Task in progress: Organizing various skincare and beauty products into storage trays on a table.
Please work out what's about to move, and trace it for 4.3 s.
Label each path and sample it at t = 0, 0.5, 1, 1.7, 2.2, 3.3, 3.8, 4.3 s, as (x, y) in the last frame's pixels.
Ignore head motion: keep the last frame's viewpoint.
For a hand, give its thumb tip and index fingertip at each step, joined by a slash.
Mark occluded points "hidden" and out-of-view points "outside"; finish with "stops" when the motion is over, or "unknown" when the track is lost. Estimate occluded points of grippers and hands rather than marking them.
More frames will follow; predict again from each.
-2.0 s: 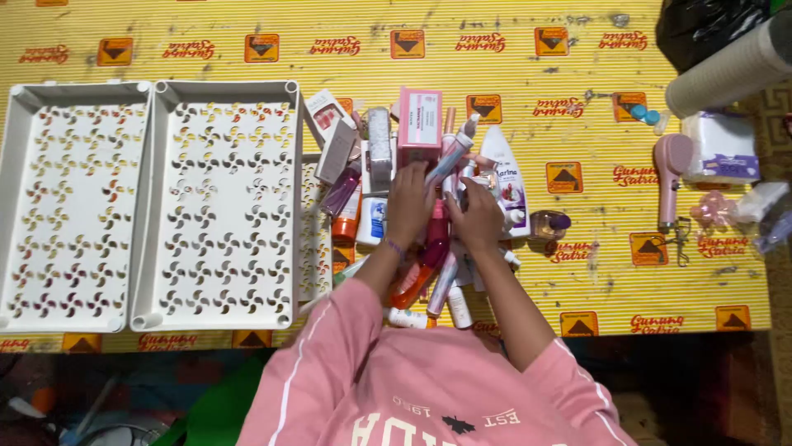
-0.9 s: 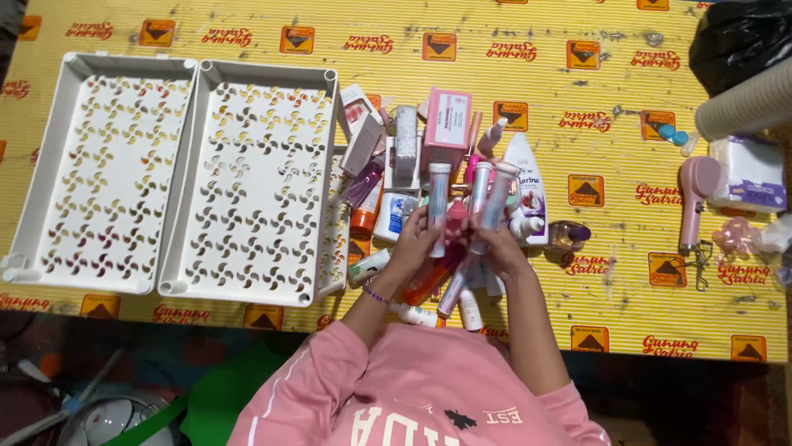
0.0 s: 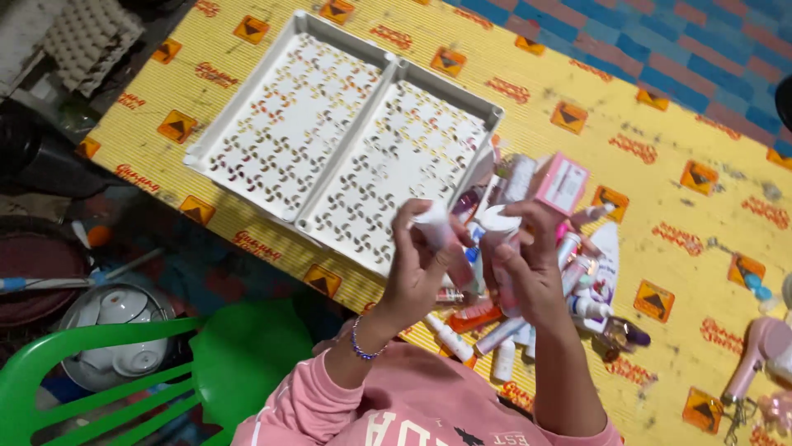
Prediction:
pastel tube with white cap: (443, 245) (245, 62) (298, 3) (312, 0) (311, 3) (317, 3) stops
pastel tube with white cap: (501, 258) (418, 133) (350, 29) (339, 21) (341, 19) stops
left hand: (451, 244)/(424, 200) (242, 29)/outside outside outside (304, 5)/outside (307, 16)/outside (298, 26)/outside (305, 49)/(304, 10)
right hand: (506, 247)/(510, 206) (395, 116)/(400, 90) outside outside (313, 8)/outside (317, 32)/outside (330, 87)/(343, 72) (320, 100)/(336, 86)

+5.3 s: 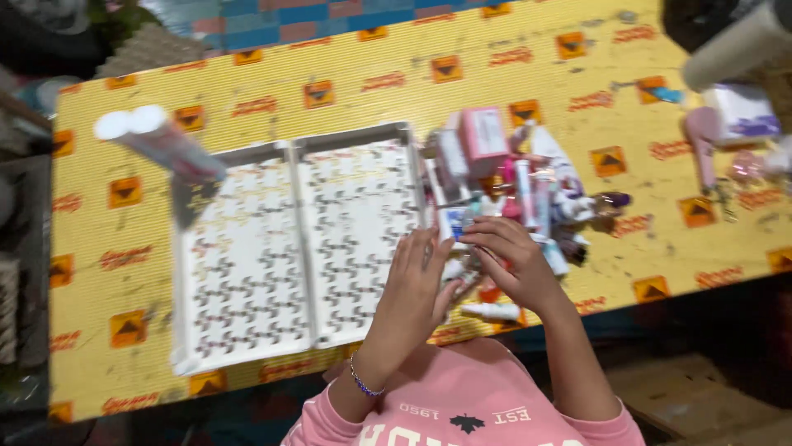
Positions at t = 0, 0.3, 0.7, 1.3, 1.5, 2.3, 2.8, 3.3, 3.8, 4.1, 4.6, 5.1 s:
pastel tube with white cap: (525, 192) (525, 192) (525, 192) (533, 180) (528, 175) (449, 213) (233, 186) (244, 132) (250, 136) (244, 129) (245, 143) (253, 139)
pastel tube with white cap: (542, 204) (542, 204) (542, 204) (553, 187) (550, 190) (509, 178) (334, 174) (270, 129) (265, 131) (264, 132) (274, 131) (272, 129)
left hand: (462, 283)/(455, 237) (561, 268)/(564, 238) (546, 205)/(534, 186) (543, 195)/(528, 198) (535, 194)/(528, 188) (500, 231)/(463, 211) (250, 202)/(151, 176) (243, 163)/(187, 120) (238, 169)/(189, 130) (221, 155)/(177, 123) (204, 138)/(185, 116) (207, 144)/(188, 112)
right hand: (471, 253)/(463, 242) (555, 234)/(545, 225) (572, 209)/(573, 192) (550, 203)/(563, 200) (549, 205)/(560, 204) (503, 203)/(514, 193) (336, 206)/(331, 185) (266, 158)/(255, 138) (257, 159)/(243, 135) (259, 161)/(247, 139) (271, 162)/(254, 131) (264, 161)/(247, 129)

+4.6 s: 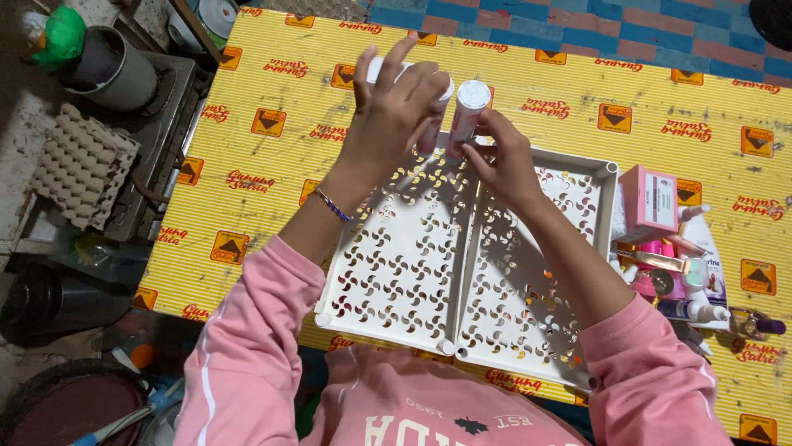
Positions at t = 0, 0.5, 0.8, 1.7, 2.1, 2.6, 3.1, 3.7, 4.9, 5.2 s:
pastel tube with white cap: (432, 119) (437, 117) (440, 117) (415, 92) stops
pastel tube with white cap: (465, 118) (465, 116) (469, 114) (445, 94) stops
clear spray bottle with green base: (497, 305) (497, 305) (497, 305) (497, 305) (497, 305) (497, 305) (516, 299) (515, 300) (482, 309) (499, 301)
clear bottle with clear cap: (552, 274) (552, 274) (552, 274) (552, 274) (552, 274) (581, 280) (613, 293) (613, 293) (613, 293) (605, 291)
left hand: (437, 106)/(444, 79) (433, 112)/(447, 77) (440, 114)/(452, 75) (623, 354)/(655, 301) (658, 350)/(659, 313) (610, 304)/(596, 268) (579, 300)/(572, 285) (566, 337)/(561, 291) (583, 305)/(577, 287) (555, 316)/(542, 297)
right hand: (466, 150)/(471, 115) (463, 147)/(469, 111) (465, 149)/(472, 114) (629, 257)/(629, 244) (708, 286)/(704, 275) (633, 303)/(632, 284) (638, 312)/(633, 300) (671, 315)/(663, 302) (640, 305)/(633, 292) (606, 304)/(600, 288)

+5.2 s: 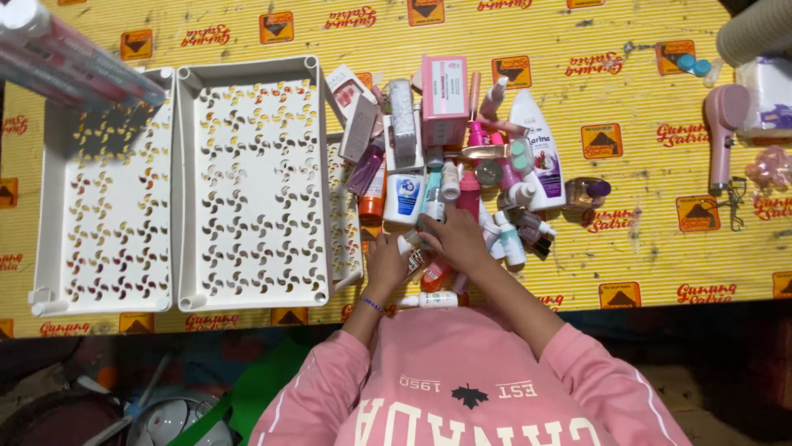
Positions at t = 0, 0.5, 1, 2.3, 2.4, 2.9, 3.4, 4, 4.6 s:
clear spray bottle with green base: (401, 247) (382, 258) (337, 286) (63, 167) (70, 168) (87, 171) (104, 168) (120, 164) (45, 149)
clear bottle with clear cap: (432, 218) (423, 219) (389, 213) (32, 132) (31, 134) (31, 128) (46, 124) (41, 111) (41, 111)
left hand: (410, 254)/(398, 238) (415, 247)/(406, 223) (305, 343)/(261, 293) outside outside outside outside outside (106, 264)/(8, 207)
right hand: (423, 233)/(422, 218) (435, 238)/(429, 215) (380, 237)/(374, 184) outside outside outside (14, 156)/outside (1, 177)/outside (379, 225)/(385, 205)

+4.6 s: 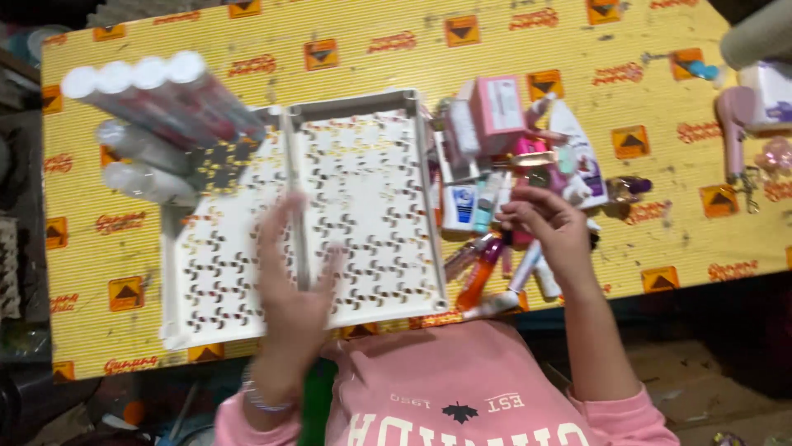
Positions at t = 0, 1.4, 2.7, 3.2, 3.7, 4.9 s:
pink square box: (499, 111) (499, 111) (519, 94) (616, 115) (589, 133) (589, 127)
lilac cotton pad pack: (462, 130) (462, 130) (473, 190) (457, 200) (446, 181) (468, 179)
orange bottle with purple cap: (479, 276) (479, 276) (479, 276) (479, 276) (479, 276) (487, 254)
left hand: (342, 249)/(293, 199) (567, 240)/(568, 213) (503, 200)/(483, 169) (481, 221)/(488, 194) (459, 205)/(471, 181) (496, 279)/(502, 249)
right hand: (520, 210)/(516, 194) (615, 219)/(606, 206) (506, 121)/(510, 87) (664, 111)/(645, 88) (635, 130)/(615, 111) (576, 244)/(561, 230)

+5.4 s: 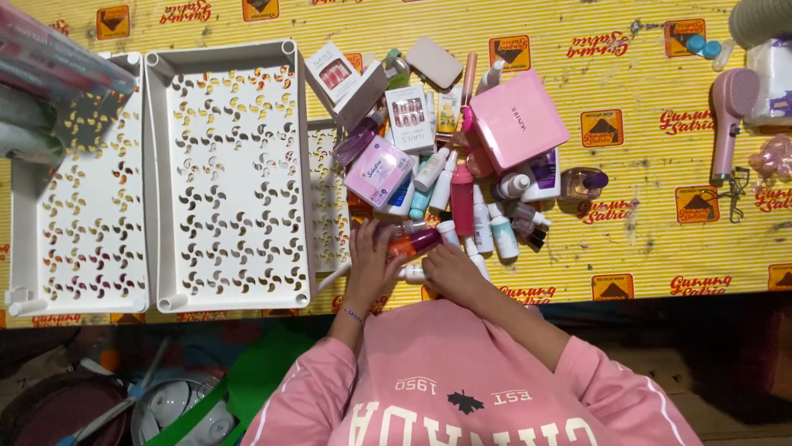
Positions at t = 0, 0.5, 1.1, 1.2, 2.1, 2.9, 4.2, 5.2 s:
lilac cotton pad pack: (379, 171) (379, 171) (383, 151) (383, 153) (398, 215) (404, 240) (409, 241) (397, 238)
small white spray bottle with green print: (413, 273) (427, 258) (458, 199) (447, 203) (446, 207) (446, 207) (446, 207) (431, 189)
orange bottle with purple cap: (410, 244) (412, 235) (413, 236) (413, 236) (413, 236) (412, 282) (432, 275) (432, 275)
slim white spray bottle: (481, 222) (481, 222) (481, 222) (481, 222) (481, 222) (481, 222) (481, 222) (520, 228)
left hand: (407, 256)/(394, 227) (420, 246)/(388, 207) (395, 177)/(365, 155) (401, 179)/(367, 160) (403, 251)/(395, 224) (407, 298)/(412, 262) (443, 280)/(439, 232) (457, 207)/(448, 198)
right hand: (429, 284)/(428, 263) (430, 271)/(434, 248) (452, 213)/(467, 205) (448, 222)/(460, 212) (497, 228)/(492, 224) (496, 234)/(511, 218) (503, 218)/(511, 212) (535, 220)/(498, 216)

